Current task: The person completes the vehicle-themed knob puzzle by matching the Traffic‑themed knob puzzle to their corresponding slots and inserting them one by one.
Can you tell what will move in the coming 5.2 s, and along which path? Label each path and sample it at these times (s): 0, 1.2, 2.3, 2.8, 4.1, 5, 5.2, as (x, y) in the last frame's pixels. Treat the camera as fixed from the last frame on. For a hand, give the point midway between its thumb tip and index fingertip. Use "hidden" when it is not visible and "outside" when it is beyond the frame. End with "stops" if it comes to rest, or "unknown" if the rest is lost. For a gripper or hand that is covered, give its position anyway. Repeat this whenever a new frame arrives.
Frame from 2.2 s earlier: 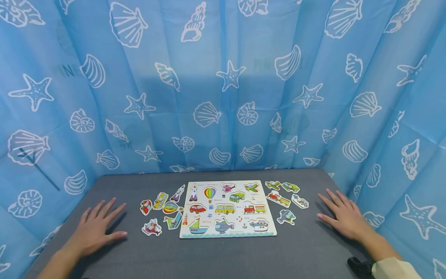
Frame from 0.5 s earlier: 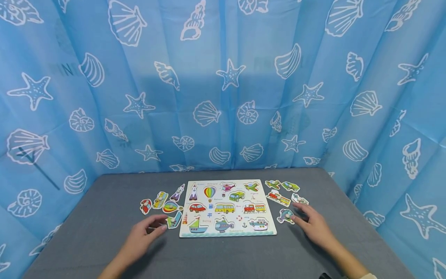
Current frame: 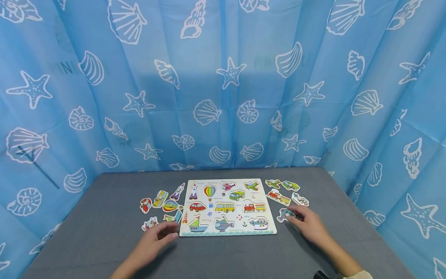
blue submarine puzzle piece: (285, 215) (284, 215) (273, 208) (260, 211) (223, 223) stops
right hand: (291, 212) (290, 216) (278, 208) (266, 209) (228, 221) (225, 223) (224, 224)

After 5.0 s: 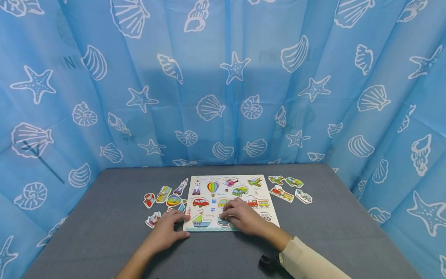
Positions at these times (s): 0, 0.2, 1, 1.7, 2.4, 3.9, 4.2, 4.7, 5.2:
red train puzzle piece: (282, 194) (282, 194) (282, 194) (282, 194) hidden (280, 194) (278, 193) (269, 200) (259, 203)
right hand: (228, 219) (228, 220) (228, 219) (248, 205) (272, 194) (285, 194) (282, 195) (274, 200) (265, 202)

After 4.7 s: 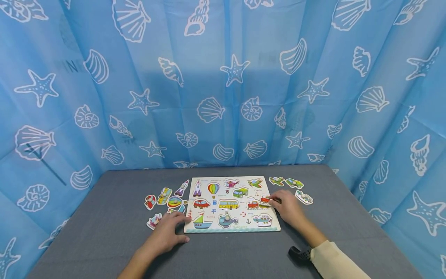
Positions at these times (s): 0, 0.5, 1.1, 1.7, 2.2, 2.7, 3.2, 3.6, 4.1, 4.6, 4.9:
red train puzzle piece: (269, 201) (259, 204) stops
green airplane puzzle piece: (277, 181) (277, 181) (277, 181) (277, 181) (277, 181) (277, 181) (277, 181) (275, 181) (273, 181) (271, 179) (266, 179)
right hand: (274, 201) (265, 203) (261, 205) (259, 205) (260, 199) (270, 181) (282, 174) (282, 179) (280, 181) (278, 178) (273, 179)

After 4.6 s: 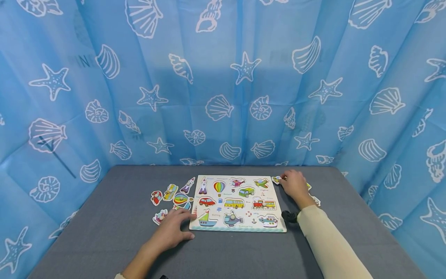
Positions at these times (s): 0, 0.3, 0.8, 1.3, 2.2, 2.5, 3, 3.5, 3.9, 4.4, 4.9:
green airplane puzzle piece: (278, 180) (273, 180) (262, 183) stops
green truck puzzle piece: (308, 186) (308, 186) (308, 186) (308, 186) (308, 186) (308, 186) (308, 186) (308, 186) (308, 186) (299, 184) (300, 186)
right hand: (285, 179) (280, 180) (271, 182) (270, 182) (266, 183) (266, 183) (266, 183) (269, 183) (283, 181) (303, 183) (306, 185)

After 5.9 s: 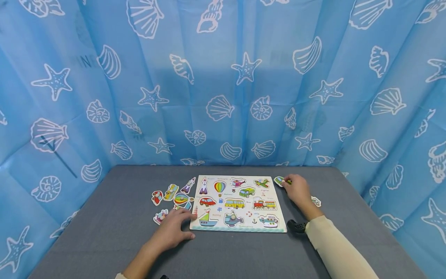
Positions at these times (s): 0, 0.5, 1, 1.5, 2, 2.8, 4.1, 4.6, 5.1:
green truck puzzle piece: (282, 182) (270, 183) (261, 186) (253, 190) (247, 192) stops
right hand: (288, 182) (277, 183) (266, 186) (258, 189) (251, 191) (251, 193) (293, 190) (312, 196) (315, 200)

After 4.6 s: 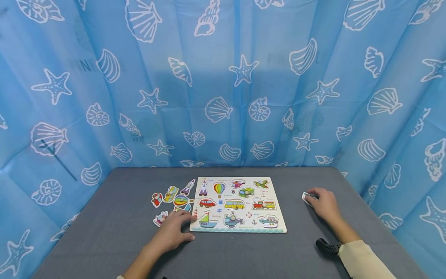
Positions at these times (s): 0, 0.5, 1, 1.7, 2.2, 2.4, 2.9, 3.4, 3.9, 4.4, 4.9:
white ship puzzle piece: (309, 198) (309, 199) (305, 197) (287, 195) (276, 199) (272, 201) (267, 209) (266, 221) stops
right hand: (311, 195) (314, 200) (311, 198) (292, 195) (281, 199) (279, 200) (273, 208) (272, 219) (271, 223) (271, 222) (270, 212)

